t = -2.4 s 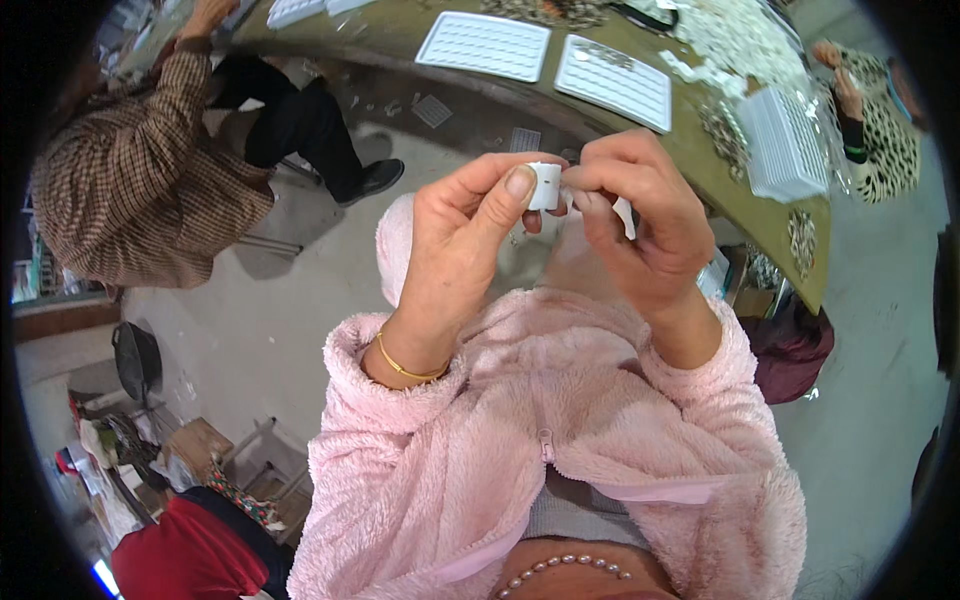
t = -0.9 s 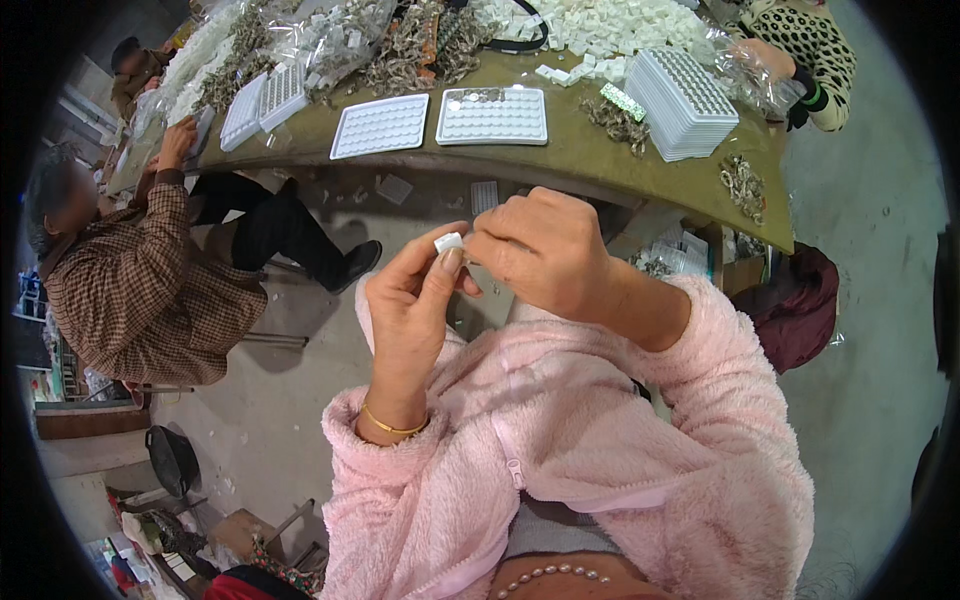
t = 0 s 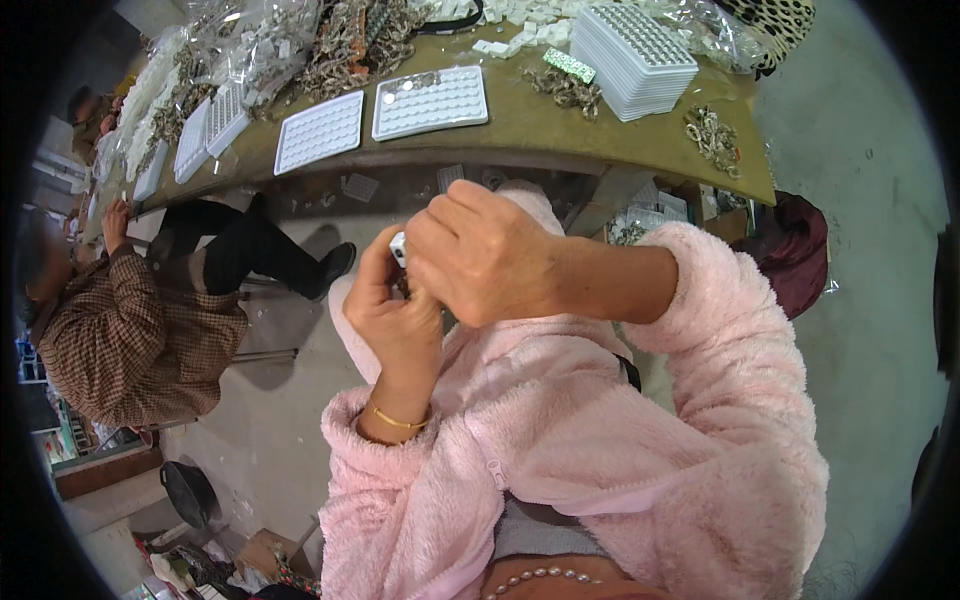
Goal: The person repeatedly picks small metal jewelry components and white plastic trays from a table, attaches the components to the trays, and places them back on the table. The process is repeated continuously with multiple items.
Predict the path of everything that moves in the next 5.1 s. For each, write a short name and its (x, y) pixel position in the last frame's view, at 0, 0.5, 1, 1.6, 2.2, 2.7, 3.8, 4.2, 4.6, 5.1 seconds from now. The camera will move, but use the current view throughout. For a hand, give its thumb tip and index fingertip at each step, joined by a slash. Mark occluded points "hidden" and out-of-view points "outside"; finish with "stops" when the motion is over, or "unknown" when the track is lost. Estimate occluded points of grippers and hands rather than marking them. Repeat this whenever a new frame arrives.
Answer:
white battery case with LED string: (399, 247) (465, 192) (463, 194) (444, 199) (436, 205) (438, 212) (435, 210) (415, 194) hidden hidden
left hand: (422, 252)/(410, 230) (463, 192)/(478, 180) (450, 190)/(474, 184) (415, 195)/(455, 188) (411, 199)/(443, 203) (412, 198)/(445, 215) (409, 191)/(440, 205) (392, 176)/(419, 177) (418, 167)/(444, 184) (428, 153)/(443, 153)
right hand: (446, 276)/(448, 261) (514, 176)/(515, 169) (558, 135)/(555, 112) (532, 144)/(525, 133) (441, 188)/(449, 180) (449, 201)/(454, 192) (452, 204)/(448, 193) (542, 70)/(535, 65) (512, 56)/(509, 52) (451, 164)/(442, 141)

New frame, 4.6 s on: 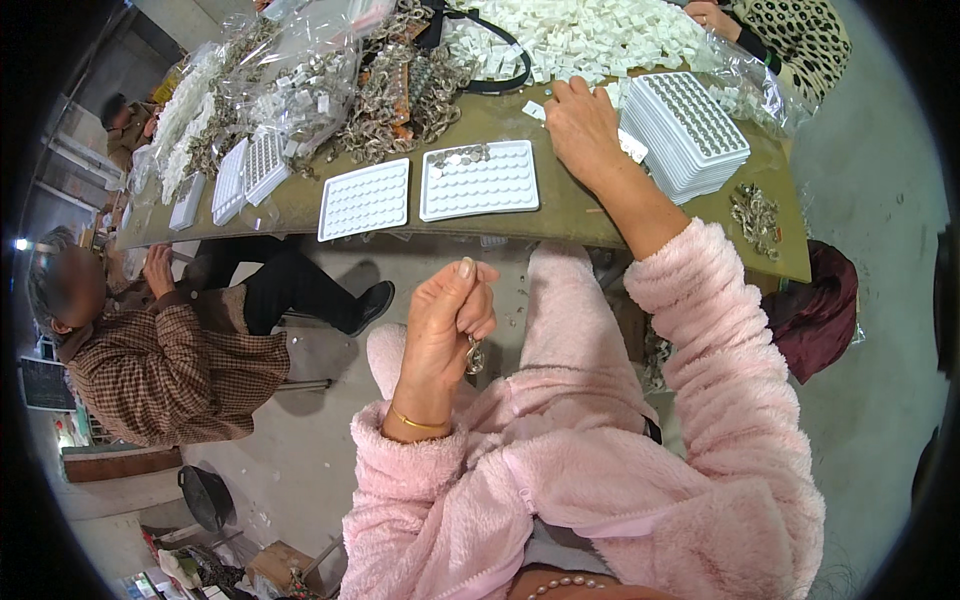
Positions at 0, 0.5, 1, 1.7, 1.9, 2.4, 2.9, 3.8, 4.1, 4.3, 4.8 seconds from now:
white hinged plastic battery case: hidden (465, 240) (486, 264) (436, 258) (449, 273) (448, 275) (437, 272) (415, 303) (421, 302) (400, 291) (424, 287)
green circuit strip with bunch of LED strings: (631, 147) (631, 147) (587, 153) (524, 273) (505, 307) (497, 315) (501, 312) (498, 316) (502, 317) (534, 273) (559, 240)
single LED string with small circuit board: hidden hidden hidden hidden hidden hidden hidden hidden hidden (452, 301) (480, 307)
left hand: (466, 260)/(492, 278) (477, 244)/(490, 240) (487, 270)/(508, 263) (439, 277)/(459, 252) (452, 296)/(464, 273) (454, 303)/(457, 292) (439, 291)/(447, 286) (460, 298)/(455, 293) (456, 294)/(463, 290) (421, 279)/(436, 286) (461, 276)/(463, 274)
right hand: (559, 123)/(555, 117) (499, 256)/(491, 237) (611, 140)/(610, 133) (533, 244)/(519, 225) (496, 286)/(477, 270) (480, 300)/(463, 281) (493, 285)/(476, 268) (495, 285)/(477, 269) (495, 282)/(477, 270) (530, 234)/(511, 222) (540, 197)/(530, 177)

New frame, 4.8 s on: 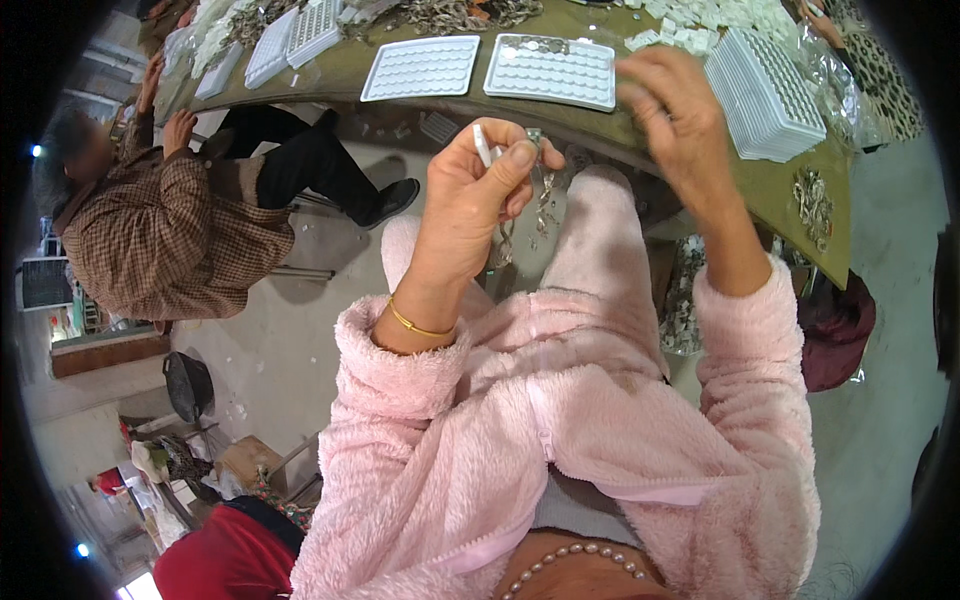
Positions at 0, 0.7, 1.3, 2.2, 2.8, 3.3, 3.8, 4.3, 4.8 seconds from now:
white battery case with LED string: hidden hidden hidden hidden hidden hidden (481, 235) (510, 236) hidden
white hinged plastic battery case: (483, 147) (489, 154) (504, 183) (500, 198) (505, 196) (490, 202) (461, 187) (501, 176) (517, 173)
green circuit strip with bunch of LED strings: (644, 134) (678, 109) stops
single LED string with small circuit board: (542, 183) (551, 201) (553, 214) (574, 210) (565, 222) (569, 244) (592, 215) (562, 253) (554, 246)
left hand: (530, 142)/(530, 144) (543, 168)/(541, 160) (545, 208)/(549, 195) (565, 217)/(560, 217) (557, 219)/(556, 209) (547, 228)/(548, 226) (499, 195)/(516, 172) (507, 178)/(548, 178) (523, 185)/(525, 183)
right hand: (622, 98)/(616, 76) (575, 157)/(563, 139) (567, 206)/(545, 176) (584, 176)/(557, 165) (579, 205)/(559, 177) (572, 228)/(557, 210) (579, 151)/(551, 142) (536, 197)/(526, 180) (544, 193)/(536, 175)

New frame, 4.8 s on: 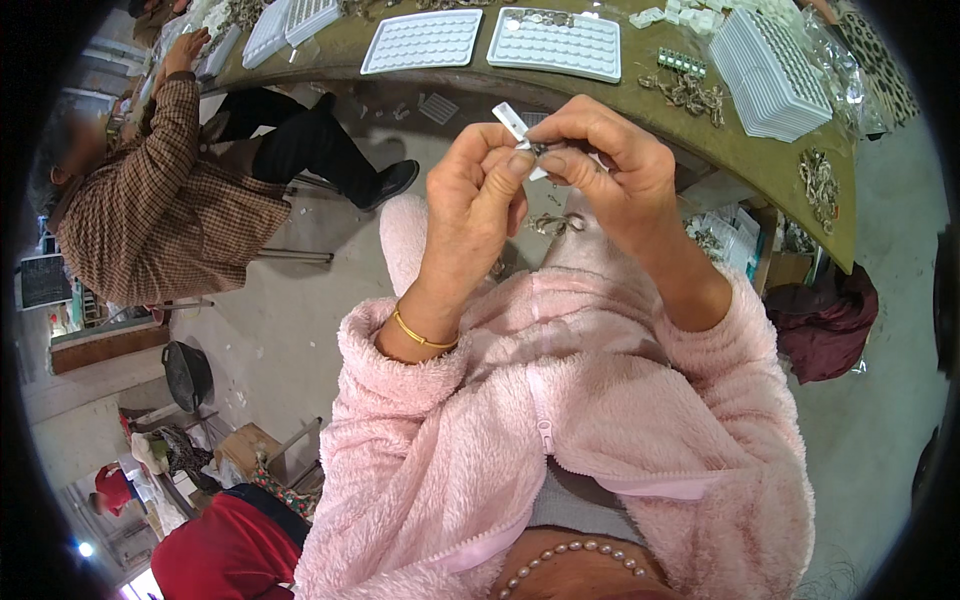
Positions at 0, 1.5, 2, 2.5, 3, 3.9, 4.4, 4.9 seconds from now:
white hinged plastic battery case: (521, 139) (510, 153) (506, 135) (512, 142) (483, 155) (479, 156) (462, 142) (371, 184)
single LED string with small circuit board: (559, 214) (541, 193) (544, 190) (522, 202) (507, 211) (507, 214) (492, 204) (425, 238)
left hand: (527, 151)/(529, 150) (527, 159)/(519, 130) (509, 153)/(526, 137) (523, 176)/(522, 150) (488, 182)/(499, 170) (486, 188)/(503, 183) (473, 173)/(486, 171) (391, 213)/(403, 190)
right hand: (549, 159)/(540, 141) (558, 155)/(565, 151) (537, 162)/(550, 137) (526, 180)/(534, 174) (571, 9)/(570, 6) (572, 21)/(571, 15) (524, 98)/(519, 92) (398, 183)/(385, 184)

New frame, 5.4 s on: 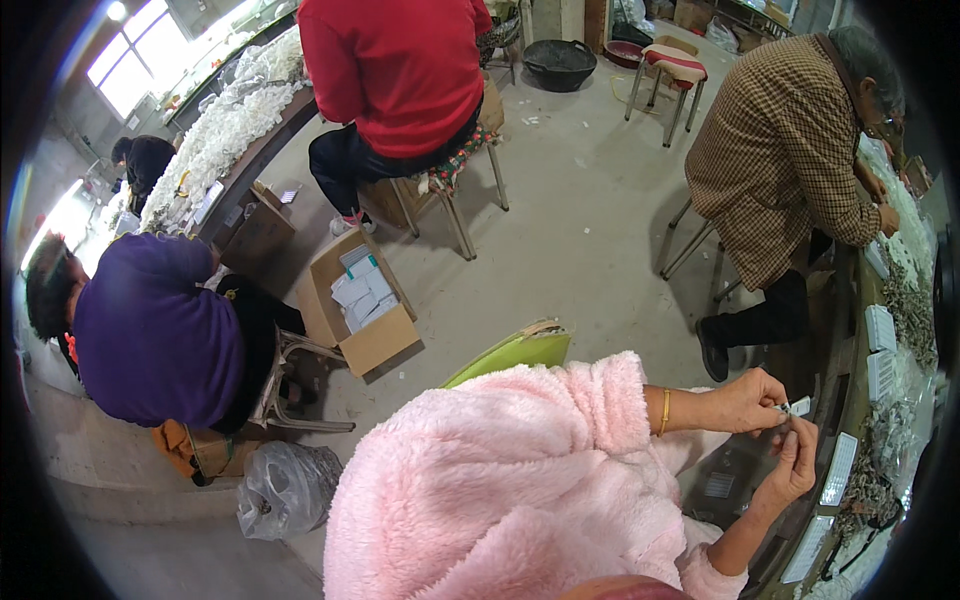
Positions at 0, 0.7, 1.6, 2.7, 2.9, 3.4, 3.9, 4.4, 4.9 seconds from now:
white hinged plastic battery case: (794, 408) (784, 453) (770, 464) (807, 492) (804, 494) (796, 486) (785, 509) (791, 505) (775, 503)
single LED string with small circuit board: hidden hidden (738, 484) hidden hidden (763, 500) (760, 519) (767, 519) (756, 518)
left hand: (779, 420)/(777, 421) (774, 462)/(765, 469) (763, 470)/(756, 479) (795, 499)/(795, 504) (793, 498)/(792, 505) (788, 492)/(786, 492) (782, 501)/(776, 508) (797, 487)/(784, 502) (780, 490)/(774, 502)
right hand: (793, 433)/(793, 419) (786, 466)/(781, 458) (816, 550)/(816, 550) (805, 495)/(808, 504) (805, 495)/(807, 503) (810, 506)/(803, 502) (795, 506)/(796, 502) (785, 508)/(808, 502) (772, 540)/(781, 542)

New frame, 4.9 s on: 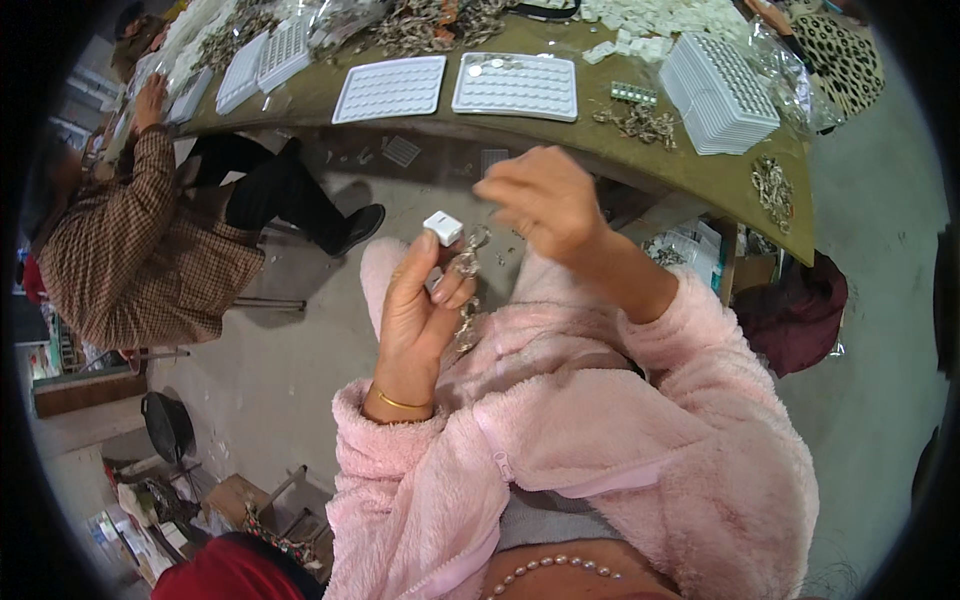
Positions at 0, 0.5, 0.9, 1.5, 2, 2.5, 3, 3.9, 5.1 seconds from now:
white hinged plastic battery case: (442, 228) (465, 220) (469, 227) (474, 237) (472, 242) (468, 231) (471, 232) (443, 238) (442, 233)
single LED string with small circuit board: (470, 255) (486, 247) (491, 253) (486, 260) (476, 272) (470, 270) (461, 273) (443, 279) (450, 277)
left hand: (420, 236)/(442, 229) (443, 228)/(461, 224) (447, 235)/(464, 226) (460, 250)/(463, 230) (454, 250)/(464, 230) (456, 240)/(465, 219) (471, 243)/(475, 221) (427, 249)/(440, 225) (421, 232)/(448, 230)
right hand: (501, 208)/(501, 192) (580, 145)/(589, 108) (596, 166)/(605, 126) (606, 120)/(611, 115) (618, 96)/(610, 89) (606, 93)/(598, 90) (580, 111)/(575, 112) (461, 210)/(451, 203) (462, 216)/(457, 211)

